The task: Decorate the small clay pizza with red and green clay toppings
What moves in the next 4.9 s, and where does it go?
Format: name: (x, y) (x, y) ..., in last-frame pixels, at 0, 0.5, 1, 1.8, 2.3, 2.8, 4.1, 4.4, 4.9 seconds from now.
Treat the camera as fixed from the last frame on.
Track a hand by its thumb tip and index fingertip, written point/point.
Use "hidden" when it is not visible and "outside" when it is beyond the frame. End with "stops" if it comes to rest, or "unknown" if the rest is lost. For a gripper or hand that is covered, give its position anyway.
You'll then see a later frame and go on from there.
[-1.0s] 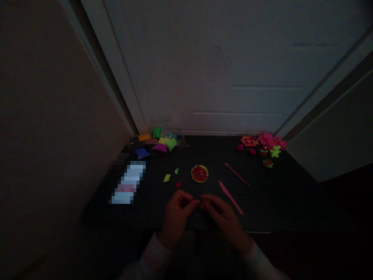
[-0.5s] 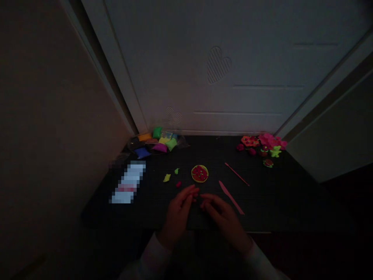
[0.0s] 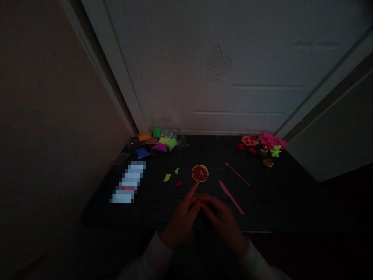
pink plastic clay knife: (231, 197) (231, 197) (231, 197) (231, 197) (231, 197) (231, 197) (224, 202) (217, 208) (217, 207)
left hand: (201, 201)/(199, 183) (189, 192)/(193, 187) (189, 193)/(194, 189) (187, 192)/(191, 189) (186, 192)/(190, 189) (184, 190)/(189, 188) (207, 204)/(210, 205) (207, 204)/(210, 204) (203, 204)/(208, 201)
right hand: (200, 204)/(194, 199) (204, 212)/(200, 198) (206, 226)/(203, 204) (198, 215)/(200, 195) (201, 215)/(201, 197) (201, 221)/(198, 201) (225, 202)/(219, 199) (219, 214)/(211, 208) (221, 214)/(211, 208)

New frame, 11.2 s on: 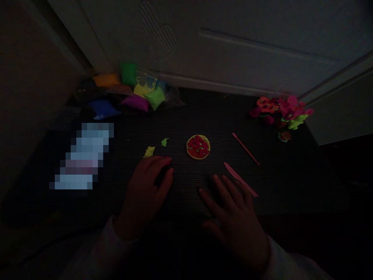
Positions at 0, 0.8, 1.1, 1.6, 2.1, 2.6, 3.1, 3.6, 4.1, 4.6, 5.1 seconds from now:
tiny red clay piece: (200, 188) (201, 193) (202, 195) (196, 202) (202, 194) (207, 187) (208, 183) (209, 179) (210, 176) (210, 177) hidden
right hand: (206, 220)/(203, 192) (205, 222)/(203, 193) (207, 221)/(203, 195) (204, 226)/(200, 197) (202, 224)/(199, 193) (211, 208)/(214, 179) (206, 213)/(206, 187) (207, 210)/(206, 183) (207, 208)/(207, 183) (206, 210)/(205, 183) (204, 212)/(203, 184)

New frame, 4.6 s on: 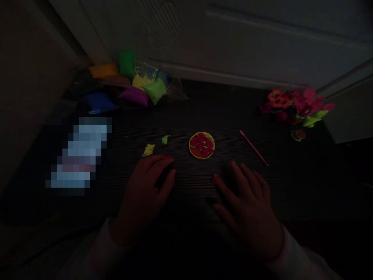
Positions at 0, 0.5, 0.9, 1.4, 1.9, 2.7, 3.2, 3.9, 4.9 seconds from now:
right hand: (208, 213)/(208, 184) (206, 215)/(205, 186) (206, 212)/(206, 183) (207, 208)/(207, 181) (207, 211)/(206, 183) (223, 192)/(214, 182) (222, 187)/(223, 181) (223, 170)/(226, 173) (192, 161)/(200, 159)

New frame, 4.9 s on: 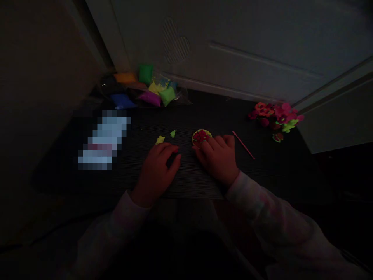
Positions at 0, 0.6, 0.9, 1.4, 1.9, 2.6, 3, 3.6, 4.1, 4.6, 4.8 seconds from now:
left hand: (180, 156)/(180, 149) (179, 156)/(180, 149) (180, 156)/(180, 149) (177, 155)/(178, 150) (178, 155)/(179, 150) (178, 155)/(179, 150) (179, 155)/(180, 150) (207, 181)/(212, 171) (208, 182)/(214, 171) (208, 181)/(211, 172) (209, 183)/(216, 169)
right hand: (196, 149)/(201, 149) (194, 149)/(200, 150) (193, 149)/(198, 149) (222, 135)/(216, 144) (191, 144)/(195, 145) (197, 142)/(198, 142) (205, 139)/(202, 142) (245, 172)/(235, 162) (221, 187)/(212, 171) (223, 183)/(214, 171) (222, 182)/(215, 172)

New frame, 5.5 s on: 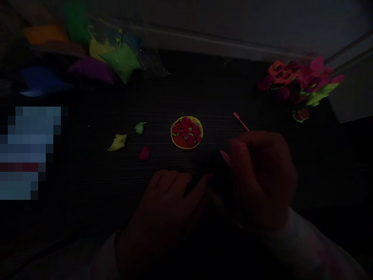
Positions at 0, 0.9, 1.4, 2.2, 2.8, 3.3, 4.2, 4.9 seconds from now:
tiny red clay piece: (210, 176) (209, 177) (199, 182) (183, 190) (187, 189) (192, 187) (197, 186) (181, 228)
left hand: (200, 200)/(210, 178) (205, 185)/(205, 176) (201, 191)/(205, 191) (163, 210)/(169, 200) (162, 214)/(168, 202) (161, 217)/(168, 204) (161, 217)/(169, 203) (167, 236)/(175, 226)
right hand: (232, 153)/(229, 151) (250, 140)/(255, 139) (254, 142)/(256, 141) (174, 195)/(208, 206) (178, 190)/(207, 207) (183, 189)/(210, 205) (189, 190)/(214, 202) (171, 232)/(181, 211)

